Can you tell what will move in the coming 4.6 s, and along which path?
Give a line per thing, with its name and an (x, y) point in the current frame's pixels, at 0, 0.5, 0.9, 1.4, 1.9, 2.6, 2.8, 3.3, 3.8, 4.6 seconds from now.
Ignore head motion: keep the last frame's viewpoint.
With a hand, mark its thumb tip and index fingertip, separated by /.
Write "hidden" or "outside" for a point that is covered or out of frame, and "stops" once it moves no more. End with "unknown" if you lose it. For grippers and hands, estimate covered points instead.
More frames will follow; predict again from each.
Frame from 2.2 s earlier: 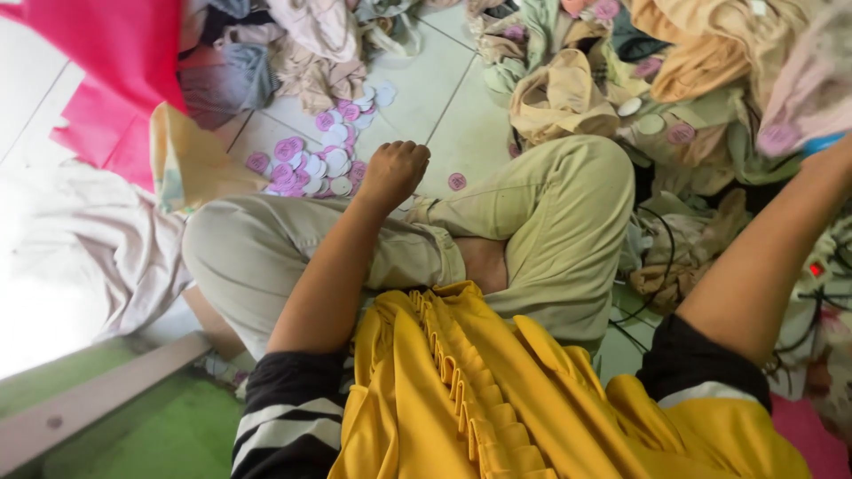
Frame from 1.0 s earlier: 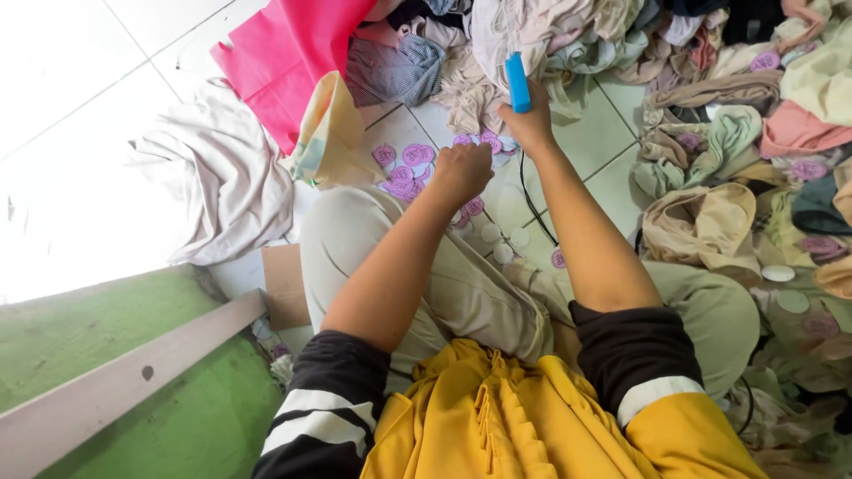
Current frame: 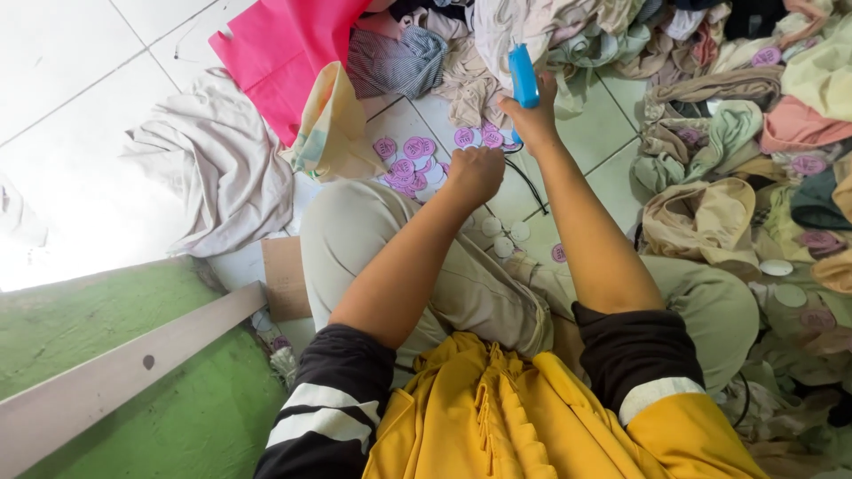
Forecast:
blue tagging gun: (523, 77) (622, 59) (820, 180) outside (640, 229) (639, 199) (636, 203) (689, 202) (692, 212) (726, 219)
cream underwear: (509, 29) (542, 39) (655, 210) (690, 182) (578, 199) (575, 193) (604, 183) (572, 245) (578, 235) (581, 229)
left hand: (490, 167)/(487, 171) (499, 168)/(492, 167) (568, 233)/(574, 176) (605, 228)/(603, 220) (536, 160)/(539, 158) (507, 188)/(505, 189) (568, 204)/(563, 198) (558, 219)/(565, 206) (537, 205)/(551, 198) (464, 156)/(468, 138)
right hand: (505, 102)/(538, 73) (588, 80)/(605, 40) (756, 186)/(762, 126) (813, 234)/(841, 175) (609, 242)/(624, 194) (613, 214)/(638, 197) (605, 213)/(640, 199) (642, 203)/(686, 199) (664, 212)/(682, 210) (690, 234)/(726, 219)

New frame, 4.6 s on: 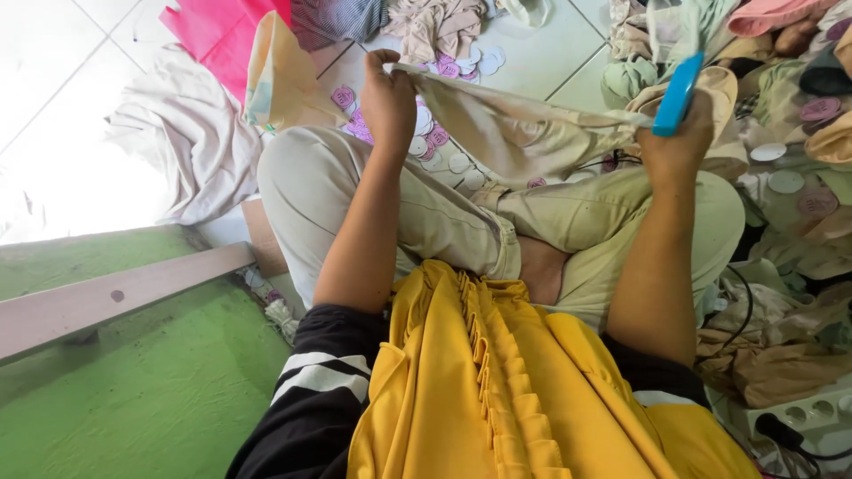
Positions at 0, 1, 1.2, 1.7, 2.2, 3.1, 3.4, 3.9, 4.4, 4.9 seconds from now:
blue tagging gun: (678, 94) (742, 82) (692, 125) (592, 90) (544, 120) (515, 140) (530, 142) (661, 113) (653, 100) (630, 104)
cream underwear: (526, 133) (560, 102) (529, 154) (512, 123) (494, 118) (474, 148) (444, 125) (500, 120) (520, 131) (518, 131)
left hand: (393, 77)/(394, 58) (412, 102)/(426, 88) (406, 96)/(427, 55) (462, 97)/(468, 68) (482, 107)/(488, 89) (468, 94)/(461, 83) (404, 70)/(404, 43) (386, 79)/(387, 60) (449, 103)/(453, 97) (457, 96)/(468, 105)
right hand: (645, 120)/(675, 94) (697, 84)/(692, 64) (678, 113)/(663, 88) (586, 98)/(538, 53) (520, 129)/(509, 110) (498, 154)/(498, 146) (508, 155)/(500, 139) (636, 124)/(646, 88) (619, 101)/(641, 84) (598, 108)/(615, 114)

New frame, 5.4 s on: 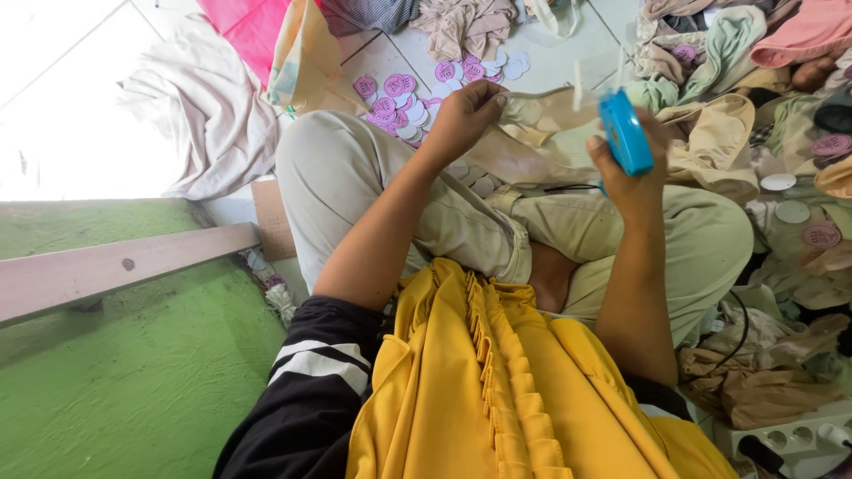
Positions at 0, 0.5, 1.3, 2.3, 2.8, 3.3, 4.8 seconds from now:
blue tagging gun: (624, 133) (555, 148) (549, 147) (546, 157) (577, 147) (564, 138) (549, 147)
cream underwear: (539, 140) (519, 134) (522, 129) (541, 118) (509, 136) (497, 125) (510, 141)
left hand: (501, 102)/(505, 103) (493, 105)/(503, 98) (500, 107)/(508, 98) (524, 121)/(529, 105) (431, 37)/(436, 30) (425, 83)/(428, 82) (520, 93)/(522, 76)
right hand: (595, 141)/(605, 123) (535, 157)/(527, 139) (527, 156)/(520, 148) (516, 157)/(528, 136) (544, 138)/(568, 118) (531, 133)/(558, 109) (524, 144)/(549, 120)

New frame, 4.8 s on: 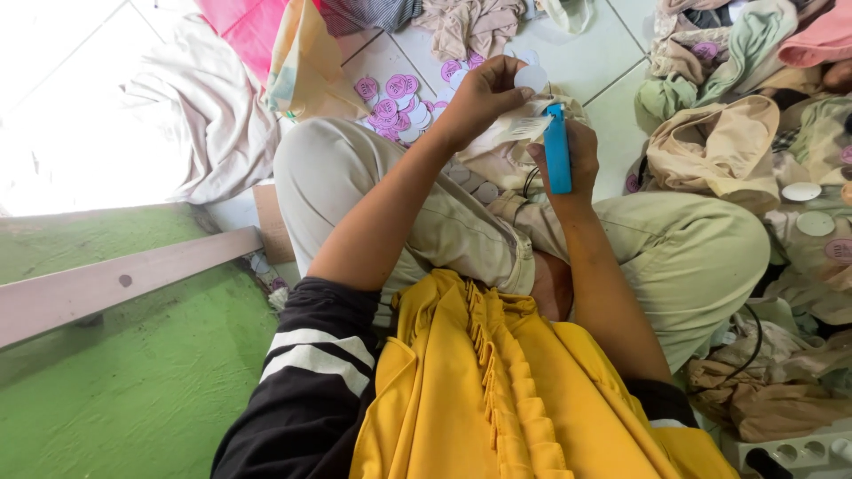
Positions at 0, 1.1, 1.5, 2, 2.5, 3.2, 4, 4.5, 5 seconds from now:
blue tagging gun: (556, 150) (555, 159) (555, 161) (552, 156) (551, 158) (556, 155) (553, 152) (558, 138) (576, 135)
cream underwear: (516, 144) (524, 146) (526, 147) (527, 145) (526, 147) (543, 138) (558, 133) (566, 132) (530, 154)
round paper tag: (530, 80) (518, 73) (521, 89) (533, 98) (536, 99) hidden hidden hidden hidden
left hand: (527, 95)/(530, 78) (523, 91)/(520, 72) (513, 84)/(536, 86) (531, 105)/(529, 93) (534, 99)/(530, 97) (528, 102)/(526, 90) (523, 100)/(528, 87) (516, 111)/(526, 85) (535, 111)/(540, 88)
right hand: (531, 146)/(557, 122) (539, 149)/(563, 128) (531, 148)/(559, 128) (529, 152)/(551, 128) (524, 153)/(546, 129) (526, 157)/(532, 138) (524, 148)/(529, 128) (531, 138)/(536, 114) (552, 138)/(548, 124)

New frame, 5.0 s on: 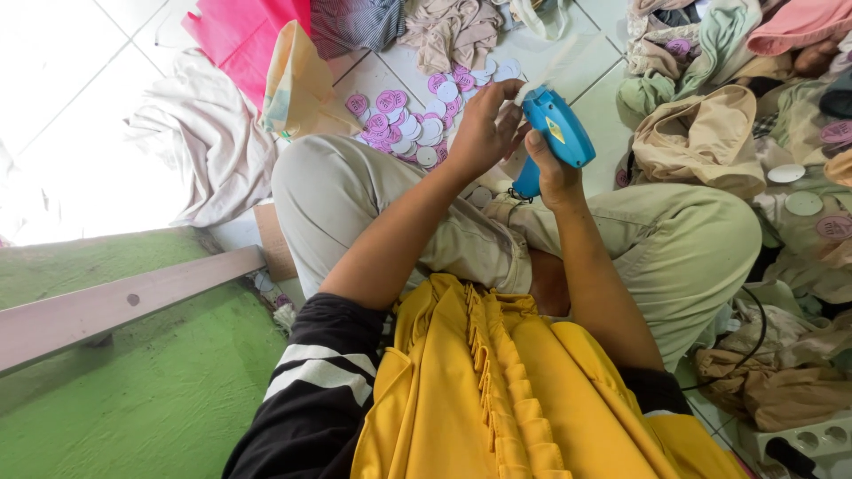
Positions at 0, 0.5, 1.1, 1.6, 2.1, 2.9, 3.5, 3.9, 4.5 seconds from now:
blue tagging gun: (554, 132) (551, 137) (551, 145) (549, 138) (606, 149) (581, 134) outside outside (655, 29)
cream underwear: (513, 153) (512, 149) (513, 150) (501, 157) (505, 131) (514, 151) (729, 35) outside outside
round paper tag: hidden hidden hidden hidden (493, 101) (531, 106) hidden hidden hidden
left hand: (516, 112)/(518, 89) (508, 109)/(513, 92) (512, 114)/(515, 94) (506, 114)/(510, 88) (469, 68)/(470, 54) (520, 115)/(517, 112) (522, 108)/(514, 87) (511, 123)/(509, 110) (505, 135)/(496, 128)
right hand: (530, 136)/(527, 123) (524, 144)/(535, 110) (522, 144)/(526, 144) (524, 146)/(540, 108) (581, 148)/(569, 136) (543, 139)/(549, 120) outside outside (615, 45)/(627, 26)

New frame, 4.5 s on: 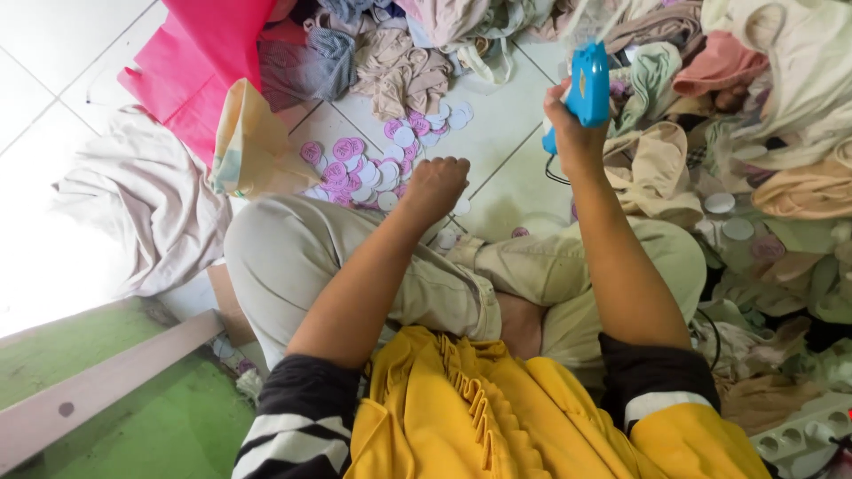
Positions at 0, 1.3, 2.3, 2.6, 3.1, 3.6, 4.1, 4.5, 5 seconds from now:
blue tagging gun: (587, 88) outside (696, 221) (669, 224) (666, 221) (621, 186) (758, 186) (759, 170) (548, 191)
black underwear: hidden outside (541, 187) (531, 196) (546, 195) (536, 195) (558, 194) (550, 179) (485, 208)
left hand: (463, 181)/(454, 176) (472, 161)/(467, 147) (459, 242)/(458, 224) (451, 210)/(447, 201) (484, 193)/(484, 175) (479, 189)/(492, 166) (430, 154)/(438, 146) (416, 159)/(431, 144) (507, 200)/(518, 180)
right hand: (554, 102)/(562, 85) outside (663, 238)/(678, 218) (642, 242)/(653, 228) (622, 220)/(638, 216) (609, 189)/(622, 169) (758, 154)/(780, 162) (713, 173)/(733, 167) (538, 187)/(548, 170)

